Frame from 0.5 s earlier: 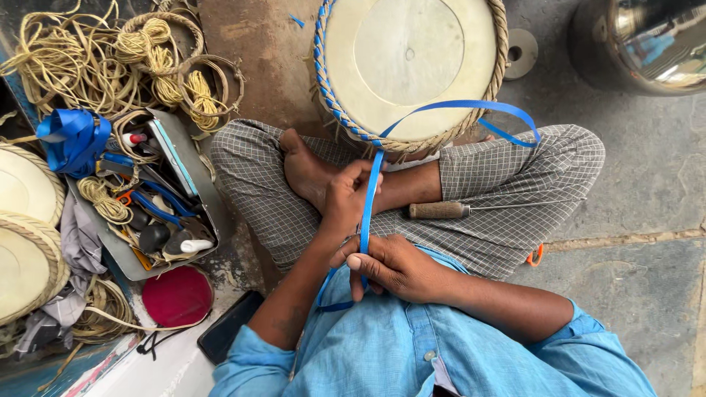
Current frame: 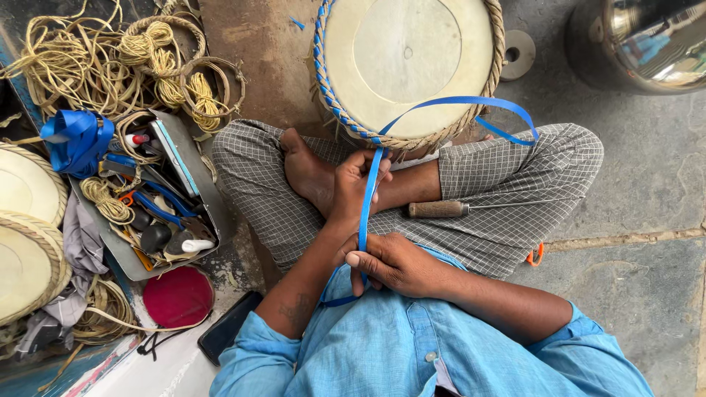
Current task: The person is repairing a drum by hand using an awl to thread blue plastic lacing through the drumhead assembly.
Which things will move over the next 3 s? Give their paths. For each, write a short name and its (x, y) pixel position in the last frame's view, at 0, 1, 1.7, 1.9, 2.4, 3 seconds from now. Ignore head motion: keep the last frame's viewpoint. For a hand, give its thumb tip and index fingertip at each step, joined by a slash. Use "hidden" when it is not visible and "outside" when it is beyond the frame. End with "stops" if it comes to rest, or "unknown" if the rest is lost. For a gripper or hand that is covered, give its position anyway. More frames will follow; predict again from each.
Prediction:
blue plastic lacing strip: (372, 182) (373, 170) (368, 177) (376, 162) (406, 123) (413, 120)
left hand: (384, 163)/(386, 161) (385, 173)/(388, 169) (338, 265)/(364, 233) (384, 209)/(387, 187) (395, 153)/(384, 157) (395, 151)/(377, 132)
right hand: (352, 257)/(339, 263) (474, 97)/(483, 79) (404, 136)/(409, 131) (486, 103)/(495, 99) (399, 144)/(413, 128) (410, 136)/(430, 107)

